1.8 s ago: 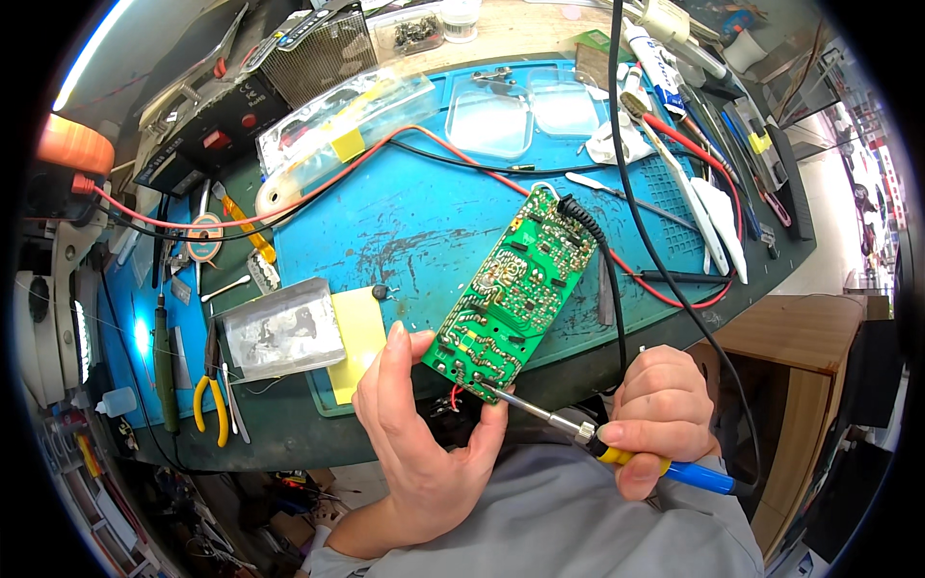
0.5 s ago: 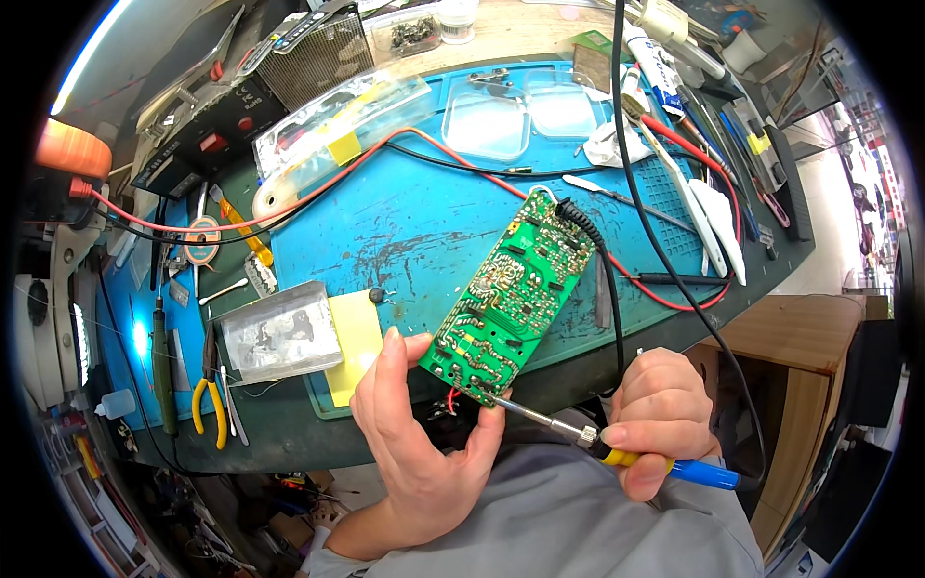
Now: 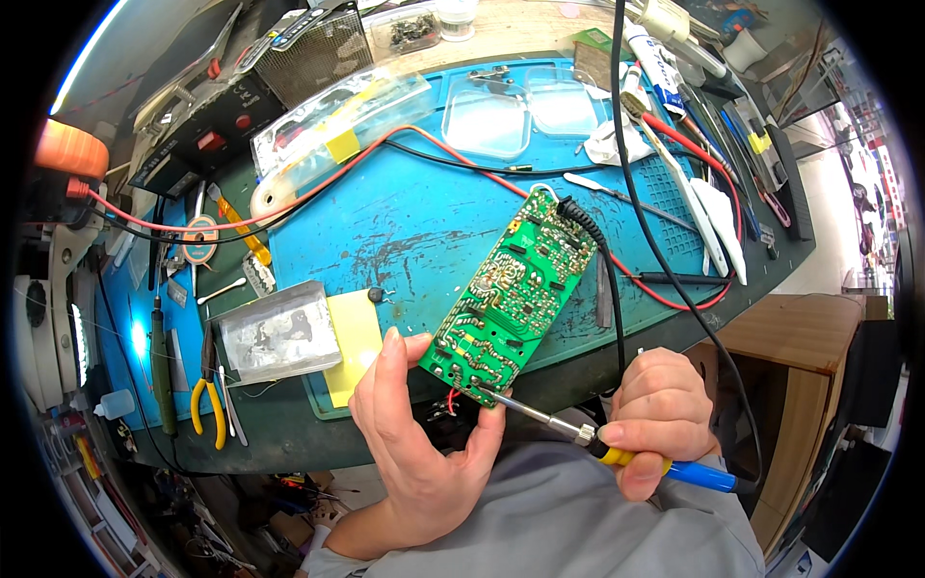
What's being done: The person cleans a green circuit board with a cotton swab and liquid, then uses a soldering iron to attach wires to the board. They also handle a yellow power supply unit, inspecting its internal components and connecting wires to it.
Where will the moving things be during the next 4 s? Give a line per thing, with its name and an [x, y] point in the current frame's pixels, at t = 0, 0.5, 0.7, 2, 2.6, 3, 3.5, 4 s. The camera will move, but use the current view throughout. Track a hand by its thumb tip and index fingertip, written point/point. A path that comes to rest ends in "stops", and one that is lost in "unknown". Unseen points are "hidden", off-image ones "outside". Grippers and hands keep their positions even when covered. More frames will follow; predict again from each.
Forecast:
green power supply circuit board: [509, 297] [509, 297] [511, 295] [513, 297] [540, 285] [508, 280] stops
blue and yellow soldering iron: [607, 449] [604, 451] [623, 444] hidden hidden [674, 428] [632, 436] [623, 431]

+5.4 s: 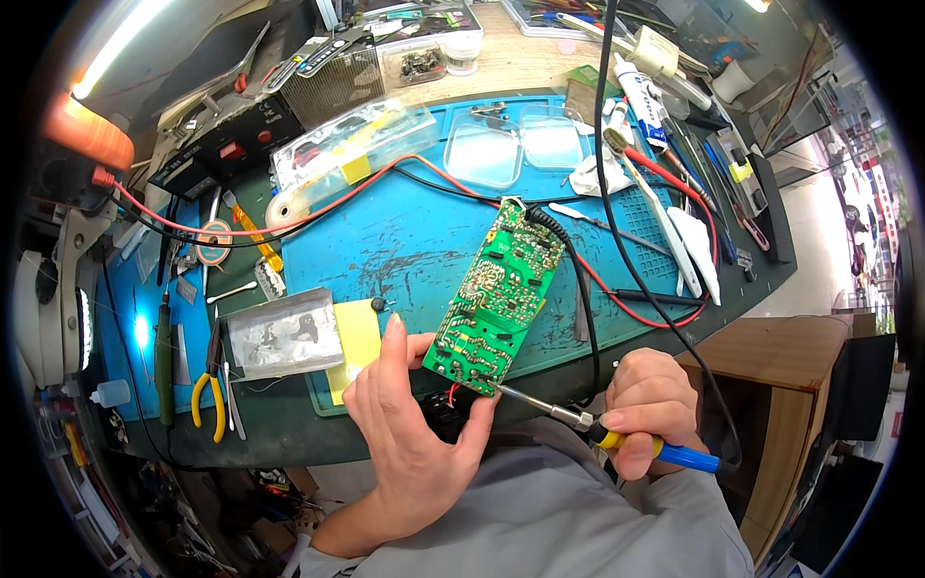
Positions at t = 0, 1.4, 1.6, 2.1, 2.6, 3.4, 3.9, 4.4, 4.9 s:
green power supply circuit board: [494, 298] [490, 301] [490, 298] [483, 295] [493, 297] [489, 325] [506, 323] [531, 322] [558, 313]
blue and yellow soldering iron: [606, 433] [611, 417] [644, 383] hidden hidden hidden hidden hidden hidden
small black disc component with wire leads: [377, 303] [377, 303] [377, 303] [377, 303] [377, 303] [377, 303] [375, 299] [413, 316] [454, 335]
left hand: [479, 396]/[393, 320] [479, 395]/[391, 321] [481, 392]/[394, 318] [482, 378]/[392, 310] [463, 385]/[396, 313] [469, 387]/[404, 320] [368, 328]/[361, 294] [379, 296]/[378, 290] [426, 360]/[435, 344]
right hand: [622, 446]/[606, 417] [592, 455]/[620, 411] [606, 429]/[668, 372] unknown

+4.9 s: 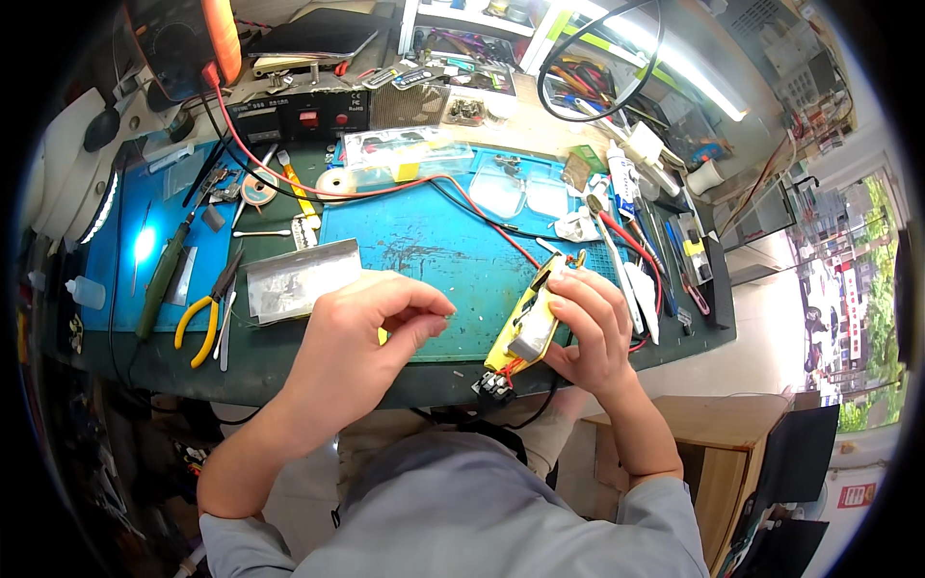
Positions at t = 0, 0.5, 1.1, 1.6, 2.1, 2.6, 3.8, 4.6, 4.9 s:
green power supply circuit board: [532, 315] [481, 311] [491, 301] stops
blue and yellow soldering iron: hidden hidden hidden outside [783, 7] [546, 374] [534, 370] stops
small black disc component with wire leads: [449, 315] [432, 250] [398, 192] [392, 196] [395, 194] [414, 286] stops
left hand: [429, 324]/[439, 312] [417, 258]/[426, 247] [384, 201]/[388, 188] [380, 205]/[387, 192] [389, 204]/[389, 188] [414, 290]/[412, 279] [408, 297]/[417, 281] stops
right hand: [535, 318]/[551, 299] [513, 321]/[462, 282] outside outside outside [527, 388]/[555, 357] [527, 381]/[536, 351] stops

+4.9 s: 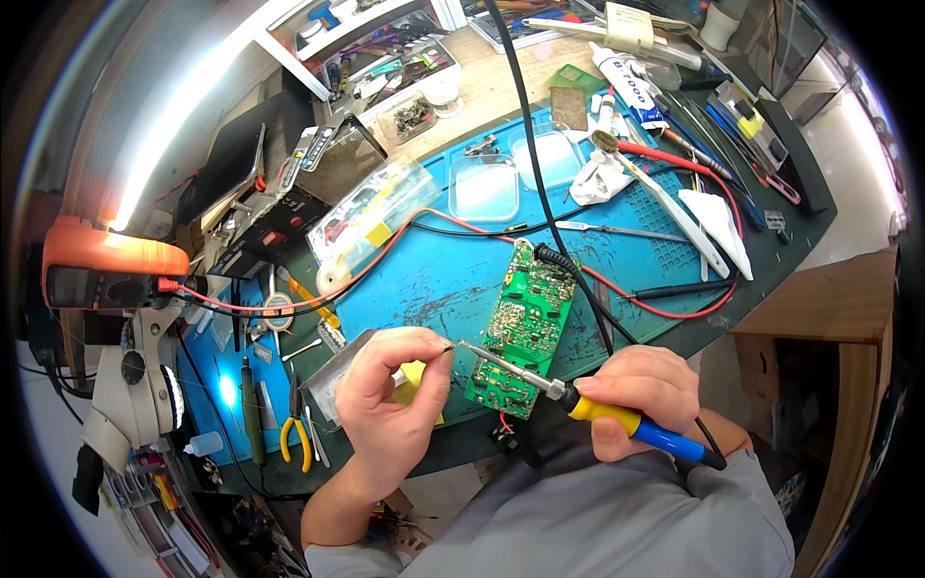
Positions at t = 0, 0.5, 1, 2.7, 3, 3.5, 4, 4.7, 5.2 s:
blue and yellow soldering iron: [582, 405] [584, 406] [588, 408] [573, 418] [573, 415] [581, 411] [582, 413] [609, 395] hidden
small black disc component with wire leads: [448, 347] [447, 350] [452, 354] [437, 350] [439, 351] [447, 353] [447, 354] [430, 349] [407, 325]
left hand: [442, 360]/[435, 349] [443, 361]/[431, 349] [450, 365]/[438, 360] [432, 361]/[414, 356] [435, 362]/[418, 357] [447, 368]/[431, 358] [443, 364]/[430, 361] [423, 356]/[411, 350] [407, 333]/[399, 323]
right hand: [584, 417]/[582, 384] [586, 422]/[583, 385] [593, 426]/[588, 385] [574, 425]/[568, 400] [575, 427]/[570, 396] [589, 427]/[576, 390] [595, 429]/[580, 391] [615, 420]/[631, 377] unknown

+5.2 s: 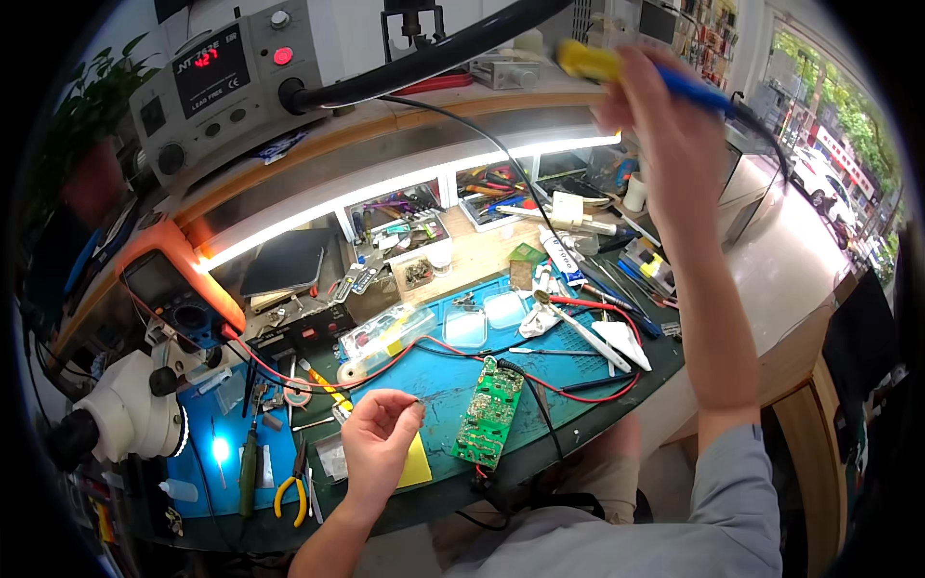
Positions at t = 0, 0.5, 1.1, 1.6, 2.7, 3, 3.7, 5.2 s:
green power supply circuit board: [488, 415] [488, 415] [488, 415] [497, 421] [546, 418] [547, 418] [561, 422] [561, 420]
small black disc component with wire leads: [419, 403] [413, 384] [399, 394] [436, 424] [521, 462] [544, 471] hidden hidden
left hand: [419, 408]/[413, 402] [411, 394]/[407, 388] [411, 399]/[408, 387] [429, 433]/[424, 424] [531, 477]/[532, 466] [540, 481]/[535, 462] [540, 486]/[536, 458] [540, 486]/[539, 453]
right hand: [625, 66]/[603, 55] [448, 15]/[474, 20] [398, 52]/[381, 79] [516, 410]/[464, 399] [547, 433]/[559, 422] [553, 437]/[564, 427] [547, 430]/[577, 430] [549, 438]/[573, 432]

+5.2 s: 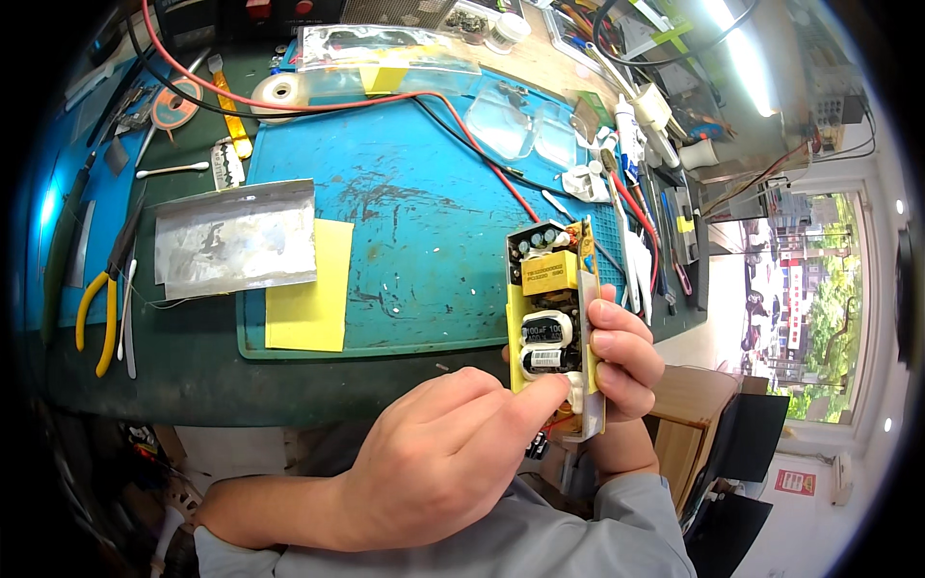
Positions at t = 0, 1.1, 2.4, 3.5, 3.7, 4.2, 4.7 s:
green power supply circuit board: [554, 327] [425, 293] [370, 288] [391, 292] [390, 296] [392, 295] [416, 284]
left hand: [506, 421]/[558, 384] [368, 358]/[344, 255] [317, 338]/[300, 266] [351, 336]/[348, 291] [354, 340]/[349, 293] [354, 342]/[348, 288] [255, 373]/[254, 322]
right hand: [521, 341]/[598, 366] [453, 328]/[427, 263] [431, 311]/[373, 247] [420, 321]/[378, 267] [426, 330]/[376, 266] [433, 333]/[379, 267] [440, 303]/[395, 259]

